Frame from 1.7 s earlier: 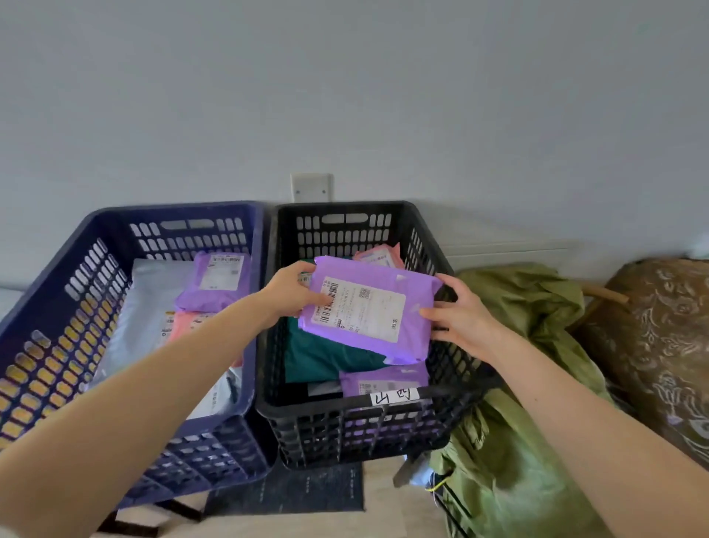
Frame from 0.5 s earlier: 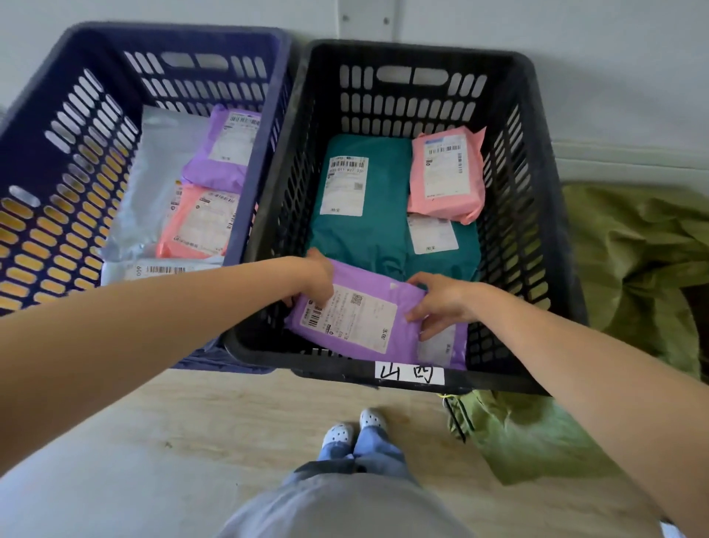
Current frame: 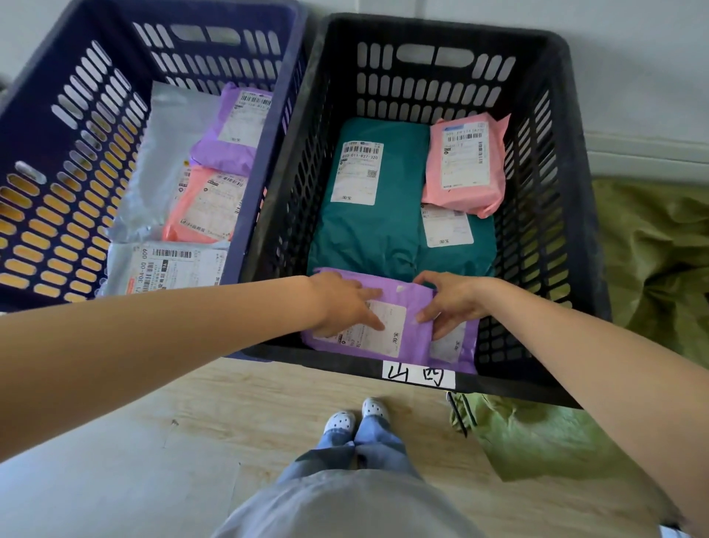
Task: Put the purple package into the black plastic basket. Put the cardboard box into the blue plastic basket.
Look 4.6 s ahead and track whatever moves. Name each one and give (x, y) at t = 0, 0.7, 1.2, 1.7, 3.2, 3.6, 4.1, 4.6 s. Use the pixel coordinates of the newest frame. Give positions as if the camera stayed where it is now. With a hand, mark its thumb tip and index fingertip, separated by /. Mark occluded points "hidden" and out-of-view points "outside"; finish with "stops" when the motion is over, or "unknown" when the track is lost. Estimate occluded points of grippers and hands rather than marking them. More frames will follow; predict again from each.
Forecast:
left hand: (335, 312)/(387, 316) (346, 337)/(396, 347) (372, 337)/(406, 344) (343, 324)/(388, 338) outside outside outside outside
right hand: (417, 322)/(406, 296) (416, 318)/(393, 282) (410, 316)/(381, 290) (421, 308)/(382, 288) outside outside outside outside

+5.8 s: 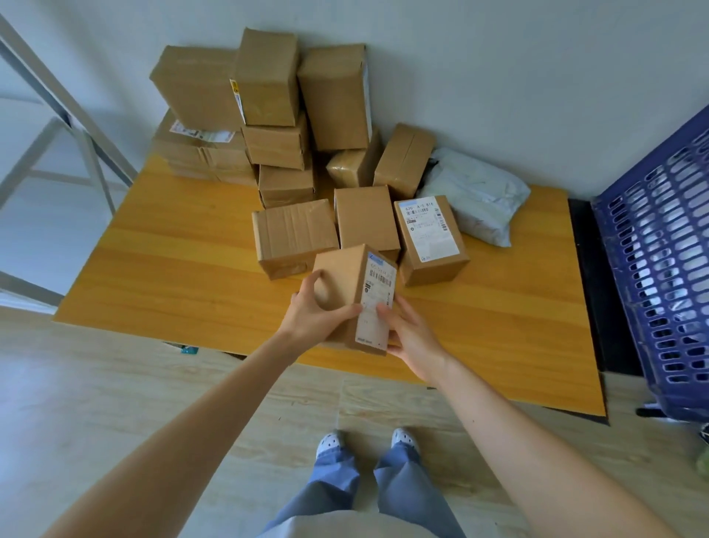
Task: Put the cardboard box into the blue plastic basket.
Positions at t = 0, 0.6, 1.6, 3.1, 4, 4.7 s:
narrow cardboard box with white label: (357, 297) (377, 251) (663, 366) outside outside outside
left hand: (360, 304)/(321, 268) (359, 270)/(347, 217) (660, 403)/(604, 306) outside outside outside
right hand: (374, 302)/(375, 288) (397, 275)/(408, 226) (702, 424)/(692, 338) outside outside outside

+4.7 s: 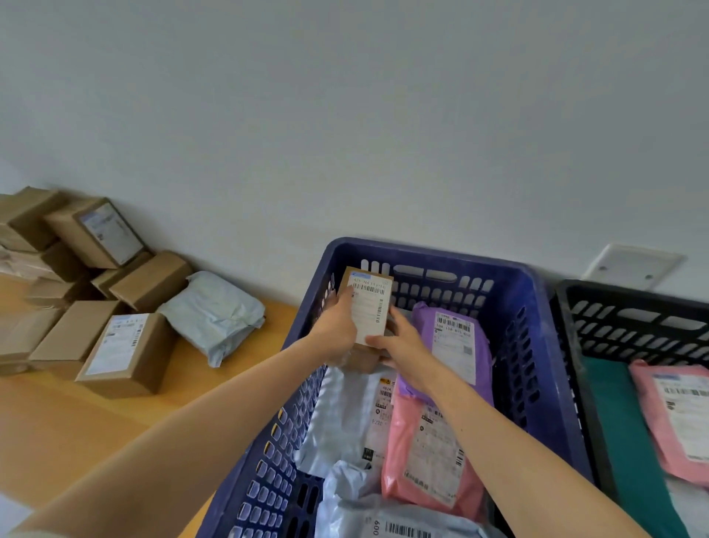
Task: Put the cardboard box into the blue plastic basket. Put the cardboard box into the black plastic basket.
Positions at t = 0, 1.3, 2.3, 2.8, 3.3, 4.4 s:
narrow cardboard box with white label: (363, 316) (358, 323) (351, 329) stops
left hand: (348, 318)/(349, 278) (337, 337)/(345, 317) (90, 325)/(124, 268) outside/(13, 360) (42, 394)/(59, 366) (95, 381)/(98, 374)
right hand: (364, 342)/(374, 303) (363, 335)/(371, 299) (177, 306)/(194, 271) (74, 382)/(99, 347) (92, 373)/(114, 350) (112, 380)/(151, 356)

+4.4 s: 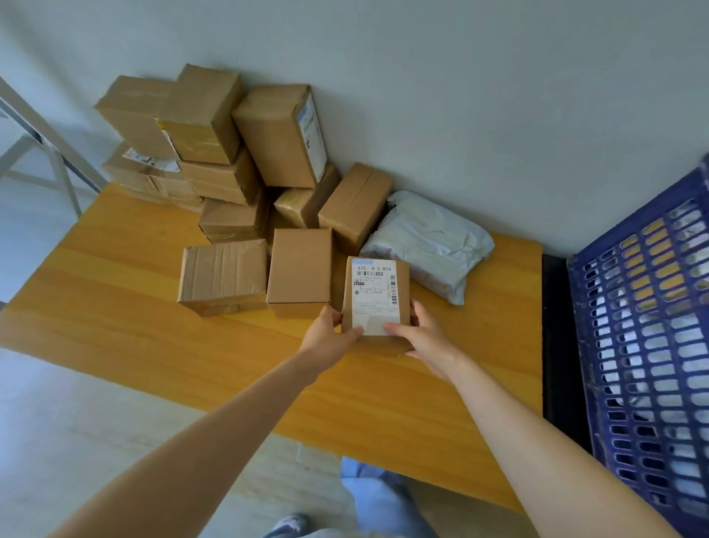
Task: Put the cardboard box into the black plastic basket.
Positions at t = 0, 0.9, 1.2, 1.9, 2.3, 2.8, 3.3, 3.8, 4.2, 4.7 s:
wide cardboard box with white label: (377, 302) (331, 344) (314, 399) outside hidden hidden hidden outside outside outside
left hand: (360, 326)/(344, 316) (288, 386)/(270, 287) (259, 447)/(243, 326) outside outside unknown
right hand: (382, 325)/(397, 296) (337, 407)/(397, 325) (322, 471)/(393, 384) outside unknown

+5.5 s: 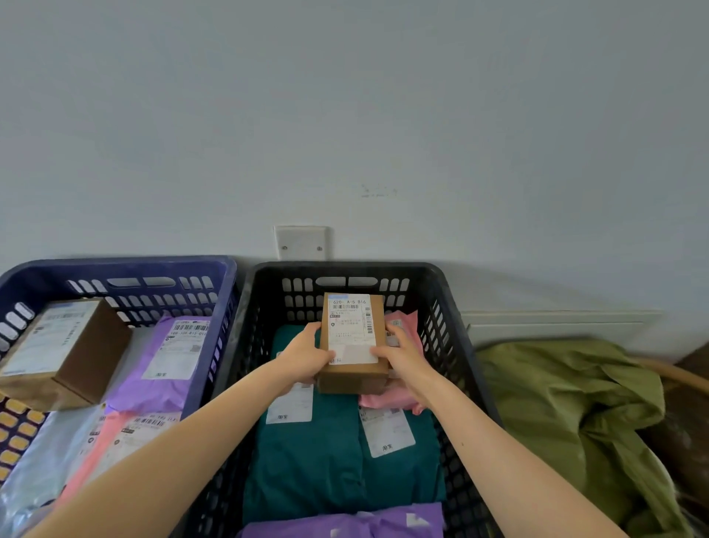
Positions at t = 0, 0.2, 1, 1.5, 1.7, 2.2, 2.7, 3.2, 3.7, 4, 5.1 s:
left hand: (330, 353)/(322, 321) (341, 350)/(330, 318) (345, 355)/(335, 319) (353, 366)/(352, 317) (353, 367)/(352, 318) (344, 364)/(338, 316) (259, 396)/(246, 337) outside outside outside outside
right hand: (369, 349)/(380, 322) (382, 343)/(390, 315) (378, 352)/(385, 319) (365, 364)/(377, 311) (365, 366)/(376, 312) (367, 353)/(373, 307) (303, 380)/(310, 324) outside outside outside outside

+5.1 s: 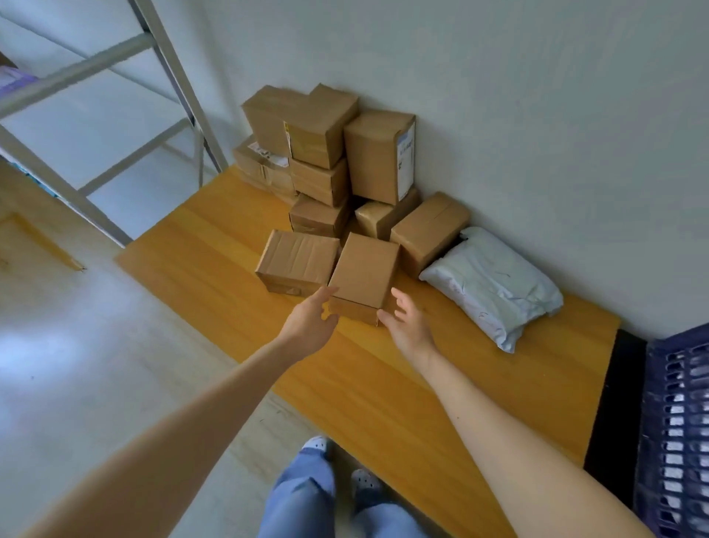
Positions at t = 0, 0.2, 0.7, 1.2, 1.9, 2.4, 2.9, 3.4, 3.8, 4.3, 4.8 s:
small cardboard box with white label: (363, 276) (363, 276) (367, 276) (376, 286) (382, 314) (389, 347) (389, 423) (328, 401) (379, 497) outside hidden
left hand: (335, 308)/(335, 280) (333, 293)/(340, 268) (335, 275)/(347, 257) (331, 295)/(349, 269) (370, 331)/(360, 326) (375, 384)/(368, 348) (340, 458)/(358, 380) (262, 421)/(305, 345) (297, 504)/(358, 432) outside unknown
right hand: (378, 308)/(391, 287) (376, 299)/(393, 282) (384, 301)/(406, 282) (388, 308)/(403, 292) (395, 322)/(406, 329) (413, 371)/(425, 357) (370, 489)/(416, 434) (286, 473)/(358, 422) outside/(436, 534) outside unknown

